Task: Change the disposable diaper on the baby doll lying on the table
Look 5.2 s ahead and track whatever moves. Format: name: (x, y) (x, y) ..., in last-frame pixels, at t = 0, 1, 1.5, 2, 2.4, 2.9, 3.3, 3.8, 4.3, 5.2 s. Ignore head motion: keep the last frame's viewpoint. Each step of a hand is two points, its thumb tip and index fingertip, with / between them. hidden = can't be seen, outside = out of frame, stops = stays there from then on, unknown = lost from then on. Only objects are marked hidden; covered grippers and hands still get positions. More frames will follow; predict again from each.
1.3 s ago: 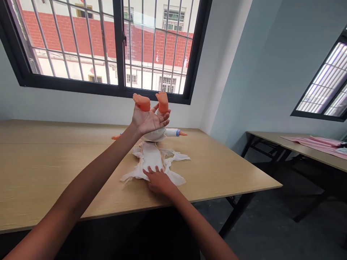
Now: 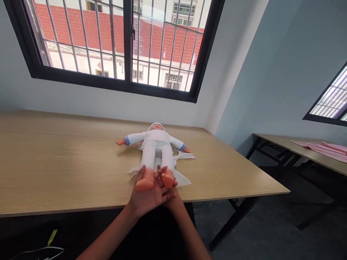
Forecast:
left hand: (147, 165)/(166, 168) (154, 183)/(162, 192) (152, 179)/(169, 190) (139, 205)/(151, 199) (145, 209)/(147, 202) (157, 198)/(152, 193) (153, 195)/(153, 194) (155, 197)/(156, 196) (156, 198)/(159, 194) (149, 197)/(151, 193)

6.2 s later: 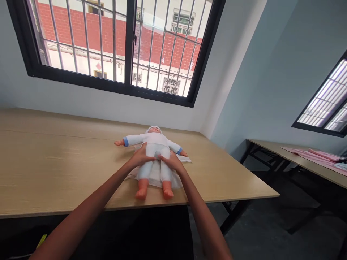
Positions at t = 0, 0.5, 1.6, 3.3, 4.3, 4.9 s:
white disposable diaper: (156, 170) (156, 170) (156, 170) (161, 149) (161, 150) (166, 151)
left hand: (157, 157)/(154, 144) (153, 154)/(153, 141) (145, 170)/(152, 148) (153, 146)/(150, 152) (151, 147)/(149, 151) (161, 148)/(162, 150)

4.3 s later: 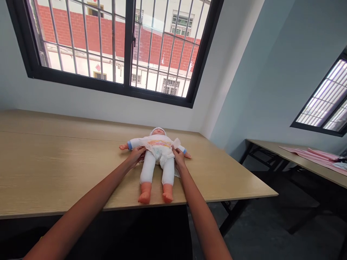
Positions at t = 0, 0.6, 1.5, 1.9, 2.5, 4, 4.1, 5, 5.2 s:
left hand: (150, 147)/(148, 151) (160, 148)/(161, 150) (172, 151)/(173, 152) (176, 153)/(175, 157) (178, 153)/(178, 151) (176, 151)/(177, 151) (178, 153)/(177, 155) (181, 160)/(180, 160) (181, 160)/(180, 160)

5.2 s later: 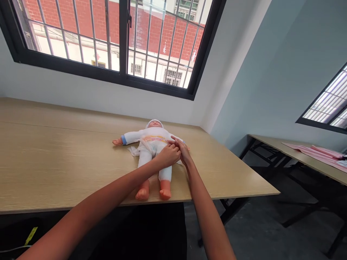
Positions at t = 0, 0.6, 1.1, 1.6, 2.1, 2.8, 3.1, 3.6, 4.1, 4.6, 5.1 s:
white disposable diaper: (153, 144) (153, 144) (151, 144) (154, 146) (158, 145) (162, 147) (161, 147) (162, 146) (162, 147) (163, 147) (150, 145)
left hand: (179, 155)/(177, 155) (180, 154)/(178, 152) (178, 147)/(179, 143) (135, 146)/(135, 146) (137, 143)/(133, 145) (139, 147)/(138, 149) (134, 146)/(134, 144) (138, 139)/(142, 135) (138, 136)/(141, 132) (143, 141)/(148, 141) (146, 145)/(149, 141)
right hand: (175, 141)/(170, 138) (185, 138)/(178, 139) (183, 138)/(177, 141) (164, 137)/(164, 140) (138, 146)/(139, 144) (145, 141)/(144, 140) (138, 147)/(139, 149) (139, 141)/(138, 142) (144, 139)/(142, 138) (149, 135)/(146, 138) (155, 139)/(155, 142)

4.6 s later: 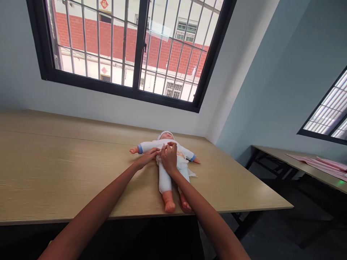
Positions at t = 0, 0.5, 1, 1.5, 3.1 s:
white disposable diaper: (178, 159) (166, 157) stops
right hand: (165, 147)/(162, 149) (170, 151)/(171, 153) (172, 153)/(173, 150) (173, 151)/(174, 148) (171, 151)/(169, 149)

